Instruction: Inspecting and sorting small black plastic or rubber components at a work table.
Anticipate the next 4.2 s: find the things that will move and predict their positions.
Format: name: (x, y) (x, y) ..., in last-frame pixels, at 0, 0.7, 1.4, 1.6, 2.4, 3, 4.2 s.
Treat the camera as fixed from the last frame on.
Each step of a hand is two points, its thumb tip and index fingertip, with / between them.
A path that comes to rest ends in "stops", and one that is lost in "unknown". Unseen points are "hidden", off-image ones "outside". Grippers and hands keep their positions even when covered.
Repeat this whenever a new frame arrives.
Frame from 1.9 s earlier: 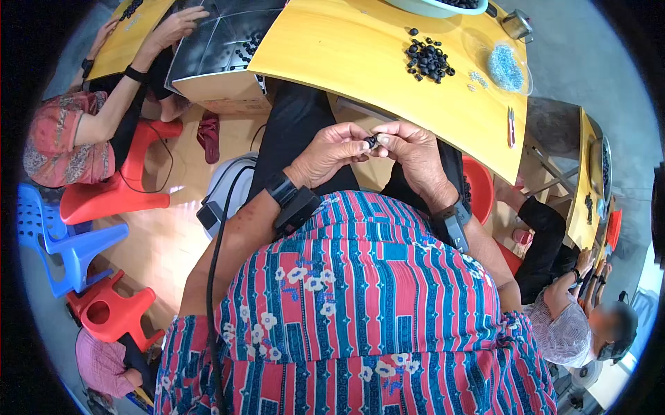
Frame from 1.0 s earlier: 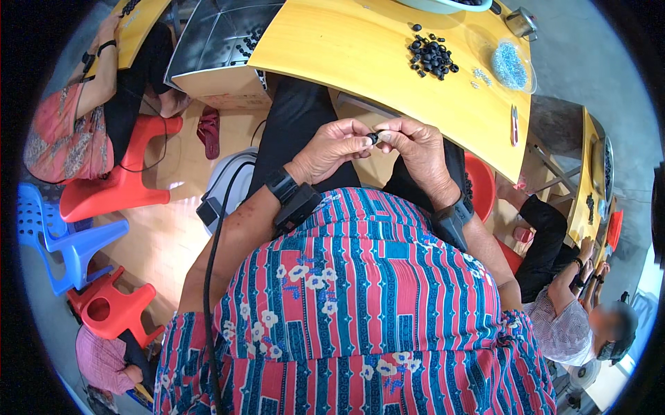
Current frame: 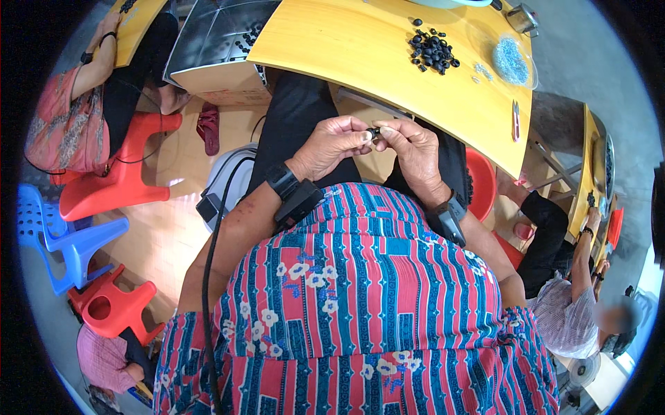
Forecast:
right hand: (383, 131)/(376, 125) (383, 129)/(375, 131) (382, 129)/(375, 129) (383, 129)/(377, 128) (382, 131)/(374, 129) (385, 133)/(375, 139) (387, 135)/(375, 148)

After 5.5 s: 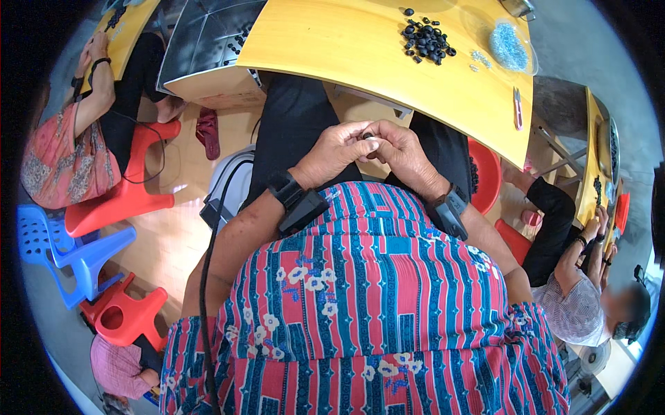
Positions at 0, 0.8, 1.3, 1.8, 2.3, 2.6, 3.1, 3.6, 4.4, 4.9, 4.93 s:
left hand: (373, 142)/(379, 133) (369, 136)/(374, 124) (369, 141)/(371, 133) (366, 141)/(369, 133) (366, 142)/(368, 134) (366, 146)/(369, 140) (365, 147)/(368, 141) (364, 146)/(367, 139) (364, 145)/(365, 137) (368, 146)/(372, 129) (369, 145)/(373, 130)
right hand: (371, 140)/(363, 140) (384, 124)/(374, 139) (385, 129)/(367, 141) (383, 126)/(372, 145) (380, 131)/(373, 148) (379, 136)/(377, 146) (379, 137)/(372, 137) (379, 136)/(371, 134) (378, 132)/(370, 148) (375, 137)/(364, 144) (374, 137)/(363, 143)

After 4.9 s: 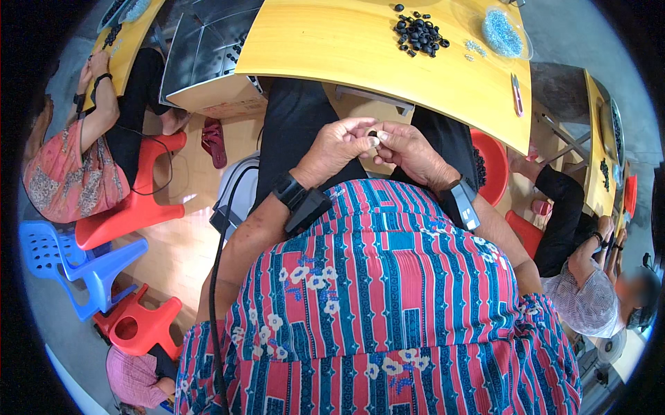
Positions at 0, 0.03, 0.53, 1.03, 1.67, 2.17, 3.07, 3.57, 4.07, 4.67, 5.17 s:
right hand: (379, 132)/(369, 141) (378, 132)/(368, 140) (374, 140)/(365, 141) (372, 138)/(363, 143) (382, 125)/(374, 137) (383, 127)/(376, 142) (379, 137)/(374, 152) (374, 147)/(367, 149) (373, 142)/(364, 147) (389, 131)/(381, 146) (379, 127)/(378, 146)

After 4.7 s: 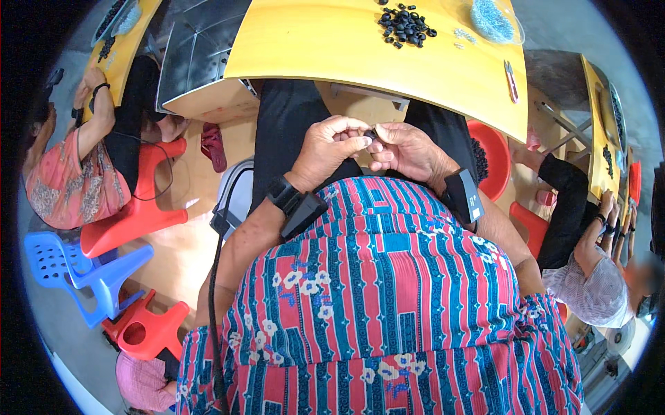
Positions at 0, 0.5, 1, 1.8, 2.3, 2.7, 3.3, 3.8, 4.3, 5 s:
left hand: (366, 140)/(367, 130) (358, 133)/(360, 127) (363, 130)/(364, 126) (364, 126)/(366, 122) (365, 127)/(367, 124) (363, 128)/(366, 124) (364, 133)/(368, 130) (369, 134)/(372, 128) (369, 135)/(371, 128) (376, 136)/(380, 128)
right hand: (379, 125)/(372, 141) (369, 121)/(370, 141) (376, 117)/(370, 119) (377, 115)/(373, 118) (377, 116)/(374, 118) (377, 117)/(372, 120) (378, 121)/(370, 125) (382, 123)/(374, 135) (379, 123)/(376, 139) (375, 136)/(367, 136)

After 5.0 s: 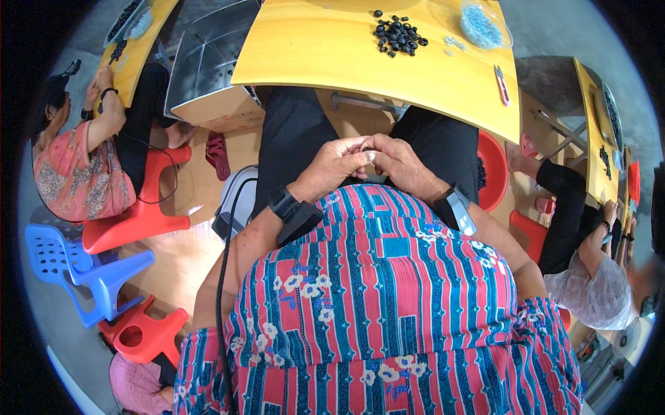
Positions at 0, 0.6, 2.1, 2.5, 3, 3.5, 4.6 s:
small black plastic cap: (367, 150) (366, 150) (492, 180) hidden hidden hidden hidden
left hand: (370, 154)/(374, 147) (372, 154)/(378, 145) (346, 151)/(353, 145) (351, 150)/(360, 141) (356, 141)/(367, 132) (354, 142)/(365, 134) (353, 134)/(359, 121)
right hand: (369, 154)/(362, 155) (370, 155)/(362, 154) (501, 177)/(497, 178) (508, 170)/(507, 167) (520, 168)/(518, 164) (516, 166)/(516, 163) (516, 164)/(513, 160)

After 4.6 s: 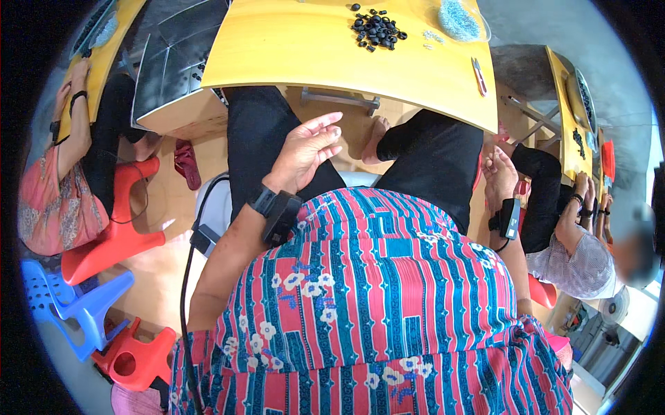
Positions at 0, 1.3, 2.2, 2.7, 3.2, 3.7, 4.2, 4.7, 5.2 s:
small black plastic cap: hidden hidden (387, 59) (387, 59) (387, 58) (388, 62) (360, 117) (343, 126) (340, 135)
left hand: (334, 131)/(339, 117) (340, 148)/(345, 130) (343, 164)/(349, 149) (342, 162)/(348, 148) (342, 162)/(349, 147) (342, 161)/(348, 146) (331, 136)/(339, 122) (327, 127)/(343, 131) (331, 128)/(344, 130)
right hand: (496, 151)/(493, 147) (501, 113)/(498, 110) (390, 69)/(390, 58) (388, 68)/(391, 57) (386, 66)/(388, 54) (392, 68)/(392, 61) (369, 119)/(358, 118) (349, 128)/(344, 124) (350, 137)/(343, 127)

